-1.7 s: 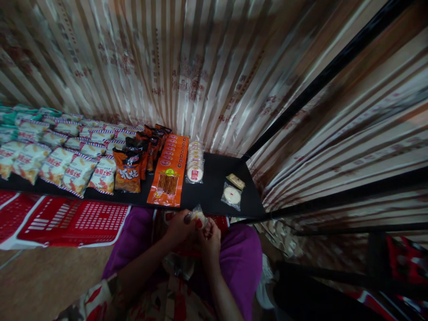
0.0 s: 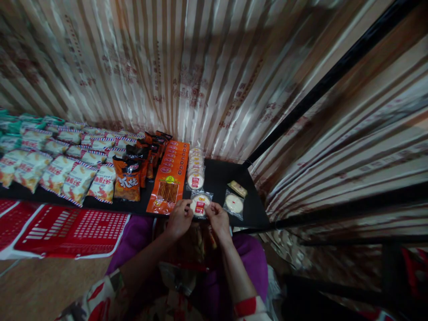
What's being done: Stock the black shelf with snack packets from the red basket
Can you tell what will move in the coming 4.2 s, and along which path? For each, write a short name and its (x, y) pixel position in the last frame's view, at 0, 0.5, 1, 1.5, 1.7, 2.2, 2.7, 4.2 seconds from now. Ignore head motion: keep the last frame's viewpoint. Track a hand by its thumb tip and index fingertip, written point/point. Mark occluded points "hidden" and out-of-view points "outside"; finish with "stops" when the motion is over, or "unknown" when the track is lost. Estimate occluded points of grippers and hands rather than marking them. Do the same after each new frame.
round rice cracker packet with red label: (200, 204) (198, 196) (196, 190) stops
left hand: (189, 210)/(193, 203) (190, 208)/(194, 199) (193, 205)/(193, 194) (193, 204)/(192, 193) (192, 204)/(192, 192) (194, 210)/(195, 198) (199, 227)/(205, 225) unknown
right hand: (205, 205)/(206, 206) (203, 195)/(203, 196) (202, 190)/(202, 190) (201, 189)/(203, 187) (201, 189)/(203, 188) (201, 189)/(203, 188) (209, 204)/(206, 202) unknown

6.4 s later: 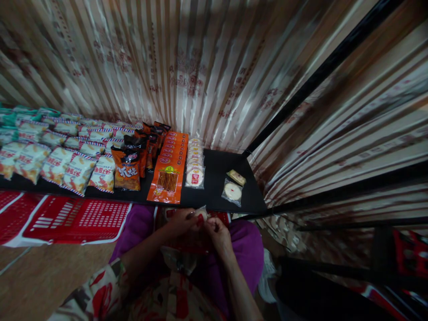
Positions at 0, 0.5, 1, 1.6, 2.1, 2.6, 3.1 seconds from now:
round rice cracker packet with red label: (201, 216) (200, 211) (198, 205) (201, 202) (198, 191) (196, 186) (195, 185)
left hand: (199, 218)/(198, 222) (198, 214)/(198, 210) (198, 211)/(194, 207) (191, 218)/(189, 212) (194, 213)/(200, 204) (196, 210)/(200, 195) (196, 209)/(199, 195)
right hand: (205, 223)/(208, 226) (209, 214)/(208, 217) (202, 215)/(202, 215) (208, 206)/(210, 205) (205, 193)/(206, 192) (203, 187)/(203, 186) (203, 184)/(203, 184)

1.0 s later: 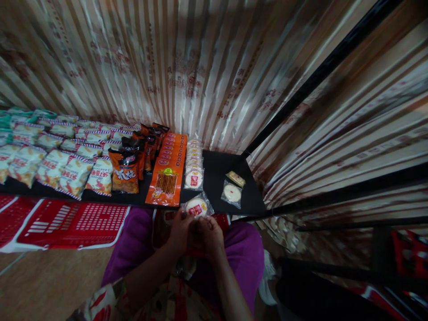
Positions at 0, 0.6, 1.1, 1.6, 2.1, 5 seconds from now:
round rice cracker packet with red label: (197, 208) (200, 204) (197, 193) (195, 188) stops
left hand: (197, 214)/(193, 209) (190, 221)/(188, 215) (193, 215)/(199, 206) (195, 212)/(200, 197) (195, 212)/(198, 197) (188, 228)/(191, 218)
right hand: (202, 218)/(201, 218) (207, 208)/(209, 207) (204, 195)/(205, 194) (202, 188)/(202, 188) (202, 186)/(202, 186) unknown

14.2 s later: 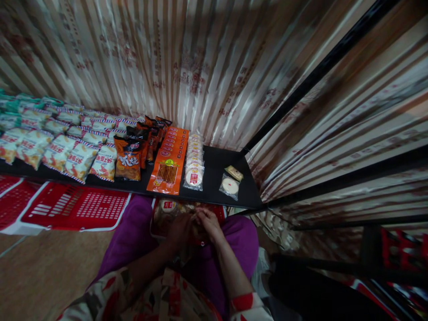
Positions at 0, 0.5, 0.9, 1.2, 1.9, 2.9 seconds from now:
round rice cracker packet with red label: (195, 217) (190, 215) (192, 214) (194, 211) (197, 202) (196, 185)
left hand: (190, 220)/(194, 216) (185, 209)/(190, 210) (187, 203)/(192, 205) (189, 201)/(191, 202) (189, 203)/(191, 197) (187, 189)/(189, 181)
right hand: (197, 211)/(195, 211) (196, 210)/(195, 211) (199, 211)/(198, 211) (200, 212)/(197, 211) (203, 203)/(201, 200) (201, 189)/(201, 186)

